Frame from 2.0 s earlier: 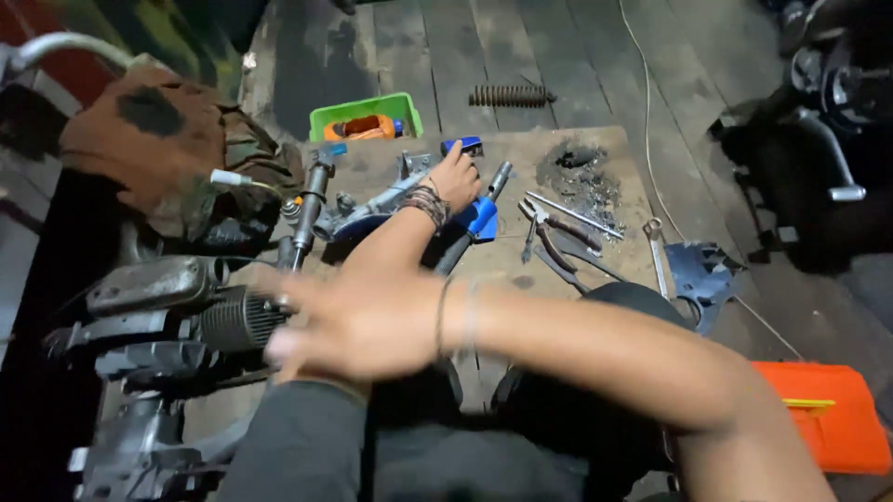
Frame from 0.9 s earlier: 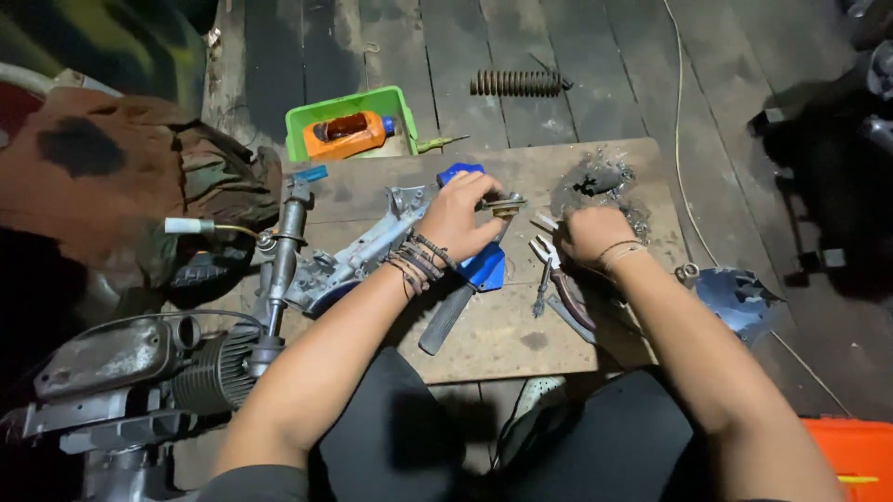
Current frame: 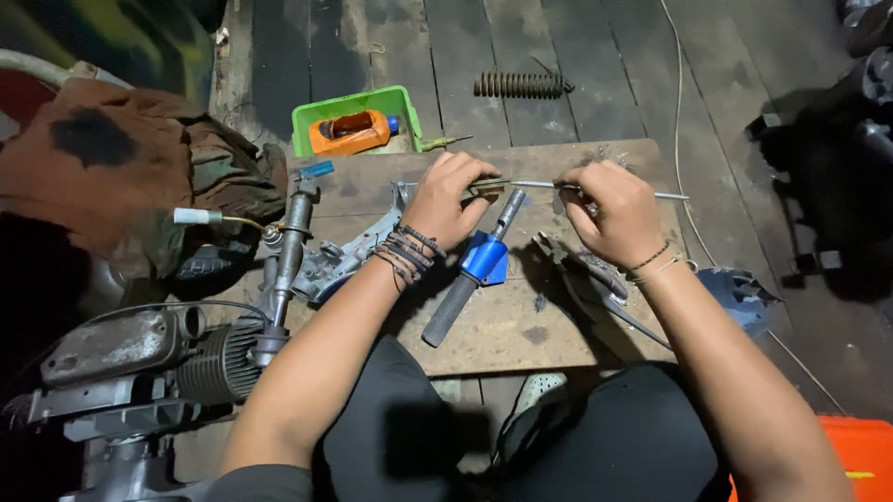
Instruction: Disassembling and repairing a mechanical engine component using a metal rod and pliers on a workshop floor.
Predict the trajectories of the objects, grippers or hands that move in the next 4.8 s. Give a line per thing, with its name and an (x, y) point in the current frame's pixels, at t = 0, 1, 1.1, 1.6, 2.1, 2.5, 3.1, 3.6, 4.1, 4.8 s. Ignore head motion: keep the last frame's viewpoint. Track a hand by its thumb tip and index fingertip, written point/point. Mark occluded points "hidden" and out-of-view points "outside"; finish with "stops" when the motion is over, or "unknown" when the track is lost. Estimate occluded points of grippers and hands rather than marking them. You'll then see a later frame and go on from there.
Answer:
left hand: (483, 198)/(496, 175) (485, 205)/(490, 187) (482, 201)/(485, 185) (500, 203)/(500, 189) (496, 207)/(493, 189) (487, 195)/(486, 178) (494, 202)/(495, 181) (492, 208)/(491, 189) (490, 210)/(491, 187) (497, 219)/(498, 194)
right hand: (565, 192)/(561, 180) (540, 207)/(555, 206) (559, 192)/(571, 203) (563, 192)/(556, 186) (558, 188)/(556, 190) (576, 184)/(567, 179) (564, 187)/(557, 185) (556, 189)/(556, 189) (553, 191)/(551, 189) (546, 196)/(548, 195)

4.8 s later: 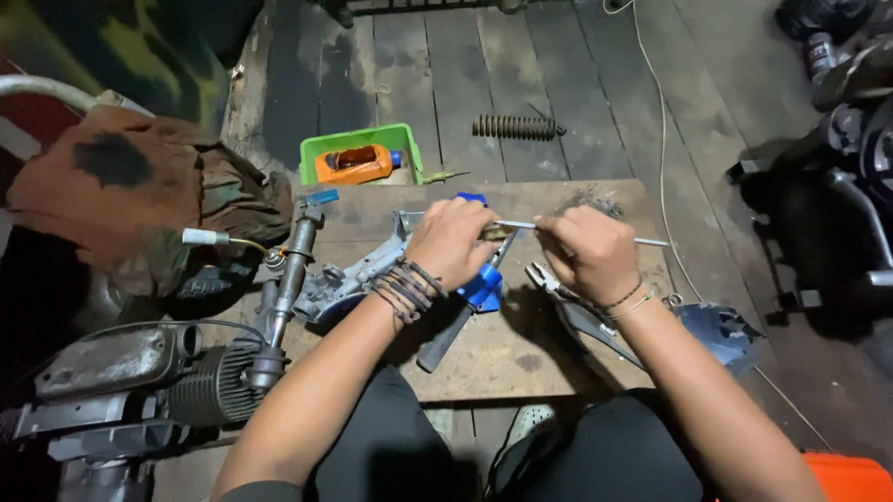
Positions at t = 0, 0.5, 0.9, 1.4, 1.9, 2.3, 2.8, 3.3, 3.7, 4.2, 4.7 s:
left hand: (495, 248)/(496, 225) (489, 241)/(491, 222) (491, 241)/(491, 223) (486, 234)/(490, 214) (485, 231)/(496, 211) (483, 233)/(494, 211) (485, 235)/(495, 214) stops
right hand: (541, 229)/(543, 227) (552, 224)/(549, 225) (544, 220)/(544, 224) (557, 219)/(554, 220) (551, 221)/(553, 219) stops

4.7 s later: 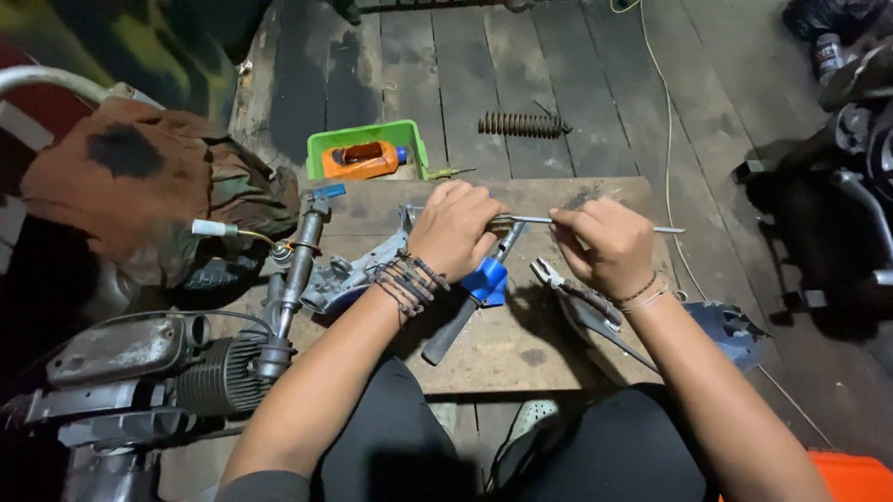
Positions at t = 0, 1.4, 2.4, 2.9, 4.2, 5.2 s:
round brass pulley: (500, 223) (496, 220) (497, 221) (498, 218) (498, 224) (459, 208)
long thin metal rod: (597, 224) (598, 220) (594, 223) (604, 221) (596, 224) (643, 234)
left hand: (494, 234)/(504, 212) (488, 230)/(497, 208) (491, 228)/(502, 206) (494, 230)/(505, 210) (498, 242)/(498, 221) (463, 225)/(456, 205)
right hand: (556, 220)/(555, 217) (562, 218)/(558, 214) (558, 216)/(555, 216) (566, 215)/(562, 213) (557, 217)/(551, 218) (604, 238)/(613, 222)

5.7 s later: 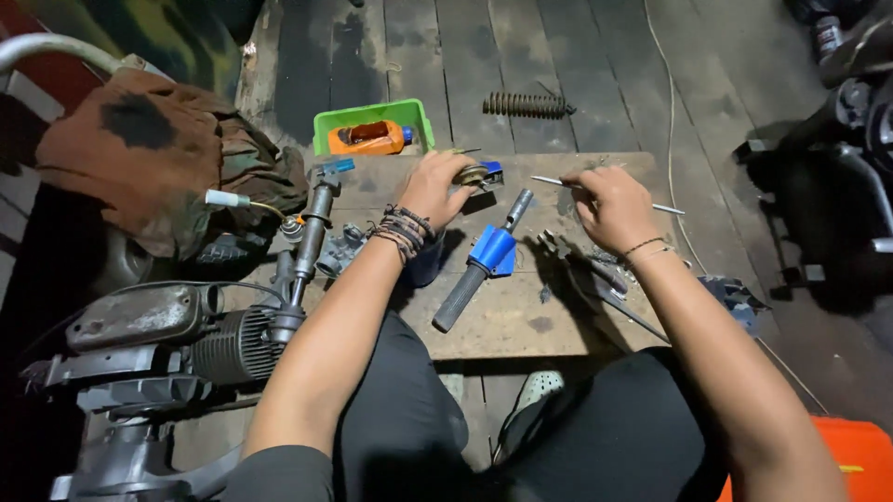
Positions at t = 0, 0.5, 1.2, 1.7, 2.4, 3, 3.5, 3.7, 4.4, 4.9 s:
round brass pulley: (472, 174) (500, 180) (503, 185) (505, 186) (507, 188) (503, 185) (502, 179) (506, 179) (504, 179) (509, 188)
long thin metal rod: (608, 194) (597, 184) (606, 178) (609, 175) (603, 175) (597, 175) (613, 171) (616, 172) (616, 170) (609, 178)
left hand: (473, 190)/(474, 167) (494, 186)/(506, 167) (506, 191)/(505, 172) (512, 194)/(507, 176) (513, 194)/(513, 172) (511, 187)/(513, 167) (502, 181)/(510, 163) (504, 180)/(512, 161) (505, 185)/(509, 167) (516, 194)/(513, 177)
right hand: (578, 205)/(579, 190) (567, 187)/(550, 180) (568, 180)/(559, 175) (560, 176)/(557, 173) (553, 178)/(549, 174) (552, 178)/(547, 176) (568, 172)/(561, 167) (570, 174)/(562, 168) (567, 168)/(561, 163) (568, 175)/(559, 173)

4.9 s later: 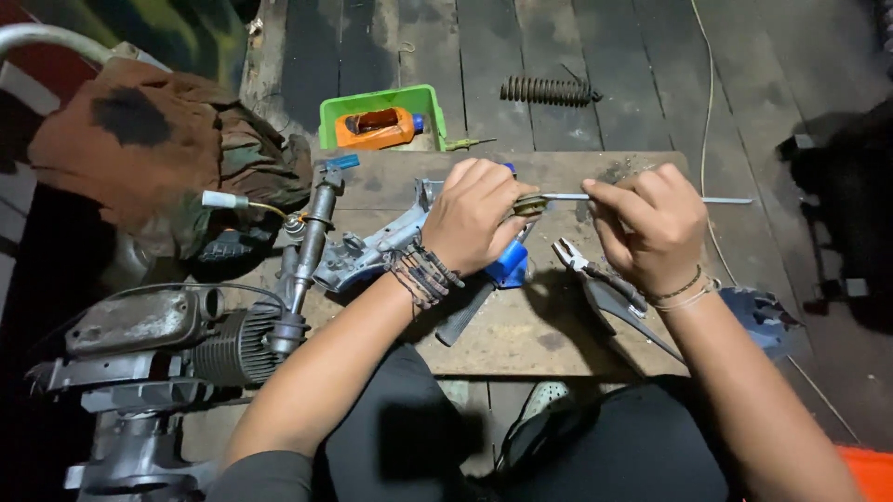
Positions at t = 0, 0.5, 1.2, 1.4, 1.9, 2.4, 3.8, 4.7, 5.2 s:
round brass pulley: (527, 205) (528, 201) (514, 194) (520, 202) (527, 202) (521, 197) (521, 210) (516, 197) (514, 189)
long thin metal rod: (646, 198) (646, 196) (604, 210) (595, 212) (611, 209) (629, 195) (644, 197) (666, 214) (643, 197)
left hand: (535, 212)/(532, 191) (538, 213)/(530, 191) (517, 204)/(525, 173) (518, 209)/(533, 177) (538, 217)/(542, 187) (523, 210)/(530, 178) (528, 220)/(508, 202) (512, 218)/(499, 207) (516, 201)/(515, 177)
right hand: (597, 192)/(586, 189) (594, 186)/(585, 185) (578, 207)/(574, 175) (553, 209)/(548, 200) (562, 215)/(566, 189) (580, 196)/(571, 182) (568, 203)/(579, 191) (569, 214)/(576, 210) (581, 191)/(586, 187)

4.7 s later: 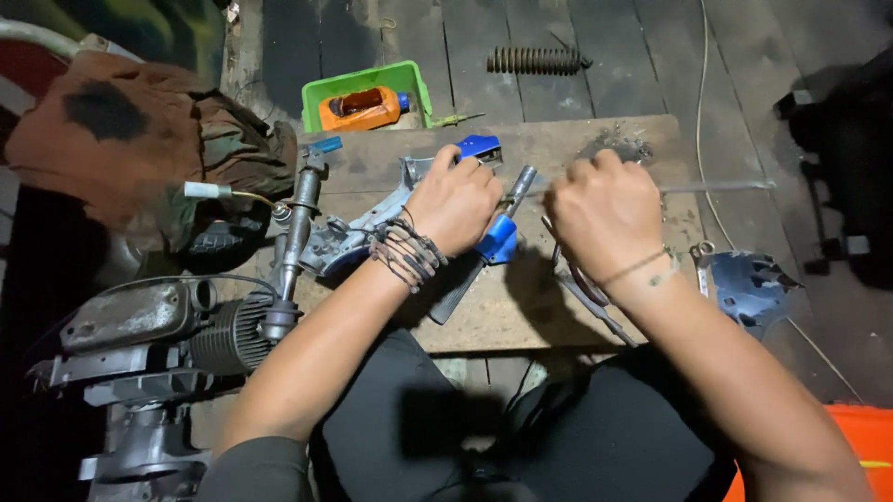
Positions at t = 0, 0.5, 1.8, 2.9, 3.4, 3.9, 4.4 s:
long thin metal rod: (656, 188) (628, 171) (634, 193) (609, 171) (618, 169) stops
left hand: (499, 201)/(486, 190) (499, 183)/(497, 158) (492, 201)/(481, 188) (496, 187)/(497, 164) (500, 189)/(488, 172) (500, 190)/(499, 165) (498, 182)/(503, 157)
right hand: (557, 193)/(565, 189) (564, 169)/(570, 165) (549, 193)/(554, 201) (554, 175)/(548, 169) (551, 174)/(551, 169) (546, 175)/(545, 170) (556, 171)/(550, 164)

